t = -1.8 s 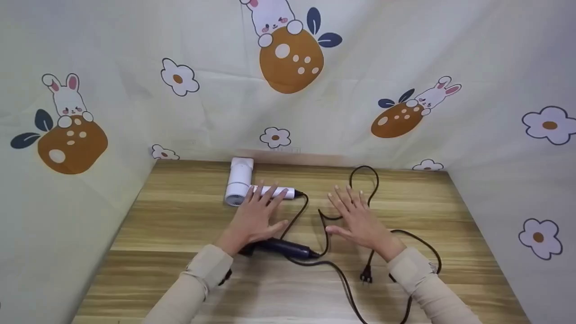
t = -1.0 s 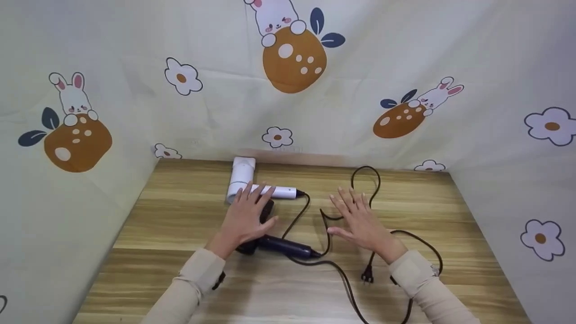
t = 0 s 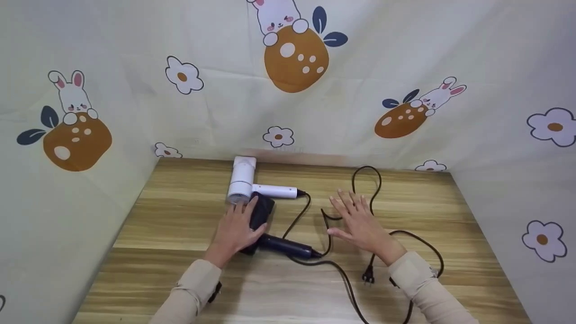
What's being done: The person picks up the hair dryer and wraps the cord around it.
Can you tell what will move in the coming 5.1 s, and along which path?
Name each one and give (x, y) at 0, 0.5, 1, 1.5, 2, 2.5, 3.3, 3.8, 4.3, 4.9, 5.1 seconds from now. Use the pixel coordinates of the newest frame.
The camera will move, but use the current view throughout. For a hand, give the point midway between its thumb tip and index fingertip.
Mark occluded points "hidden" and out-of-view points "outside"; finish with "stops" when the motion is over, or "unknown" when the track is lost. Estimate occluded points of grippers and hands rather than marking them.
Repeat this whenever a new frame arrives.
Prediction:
black hair dryer: (265, 234) (265, 234) (265, 232) (265, 230) (264, 217) (267, 212) (273, 208) (277, 205) (276, 202) (265, 202) (266, 205)
left hand: (258, 213) (257, 217) (256, 217) (256, 215) (252, 201) (251, 202) (260, 198) (261, 193) (260, 194) (252, 189) (256, 192)
right hand: (326, 217) (327, 218) (326, 218) (334, 213) (342, 209) (341, 197) (342, 192) (341, 194) (326, 206) (315, 223) (319, 221)

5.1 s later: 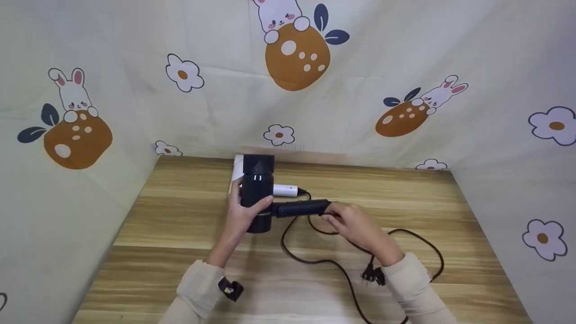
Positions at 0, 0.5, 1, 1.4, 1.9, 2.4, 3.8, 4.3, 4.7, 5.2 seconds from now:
black hair dryer: (267, 203) (272, 212) (271, 202) (265, 199) (264, 200) (275, 210) (274, 197) (266, 192) (269, 193) (267, 199)
left hand: (257, 190) (262, 197) (257, 191) (249, 186) (251, 188) (267, 196) (261, 184) (253, 181) (260, 182) (259, 187)
right hand: (320, 220) (327, 211) (317, 209) (317, 222) (328, 223) (330, 213) unknown

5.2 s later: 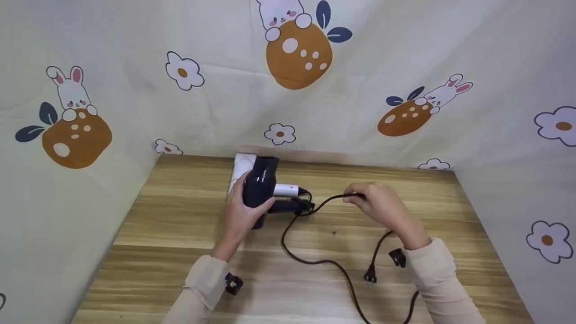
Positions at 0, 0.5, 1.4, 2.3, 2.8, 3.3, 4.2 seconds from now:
black hair dryer: (267, 199) (284, 209) (273, 197) (258, 191) (267, 195) (276, 203) (272, 198)
left hand: (260, 187) (279, 196) (258, 183) (244, 180) (257, 183) (266, 189) (257, 184)
right hand: (339, 201) (329, 180) unknown

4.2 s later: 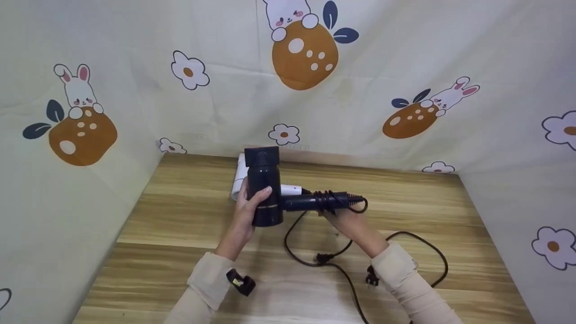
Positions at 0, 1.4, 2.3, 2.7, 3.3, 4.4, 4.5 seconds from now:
black hair dryer: (275, 198) (281, 205) (283, 215) (275, 198) (267, 195) (288, 209) (287, 206)
left hand: (261, 184) (271, 190) (274, 196) (262, 184) (253, 183) (275, 192) (274, 191)

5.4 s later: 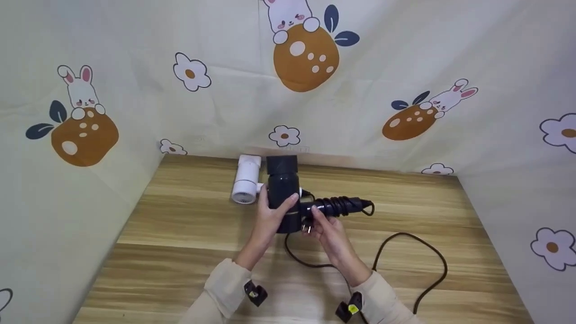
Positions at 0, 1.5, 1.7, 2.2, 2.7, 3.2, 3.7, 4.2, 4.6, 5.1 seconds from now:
black hair dryer: (294, 204) (389, 201) stops
left hand: (282, 190) (285, 213) (288, 213) (290, 214) (288, 214) (280, 209) (256, 194) (246, 186) (248, 190) (243, 189)
right hand: (308, 213) (399, 207) (400, 206) (405, 214) (408, 215) (391, 205) (347, 228) (334, 240) (329, 245) (328, 247)

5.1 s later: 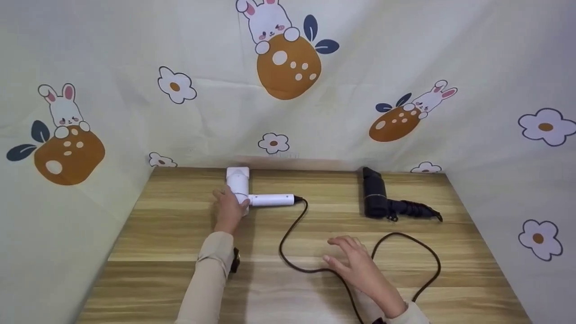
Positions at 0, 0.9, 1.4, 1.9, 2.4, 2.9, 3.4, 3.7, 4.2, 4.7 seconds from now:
white hair dryer: (245, 196) (250, 193) (262, 198) (265, 202) (269, 202) (266, 212) (262, 207) (254, 201) (252, 201) (260, 209)
left hand: (235, 198) (241, 201) (252, 205) (258, 205) (263, 203) (257, 212) (254, 205) (247, 200) (245, 202) (252, 209)
right hand: (322, 252) (328, 217) (336, 207) (330, 208) (308, 218) (319, 222) (323, 217) (310, 221) (320, 228) (328, 219)

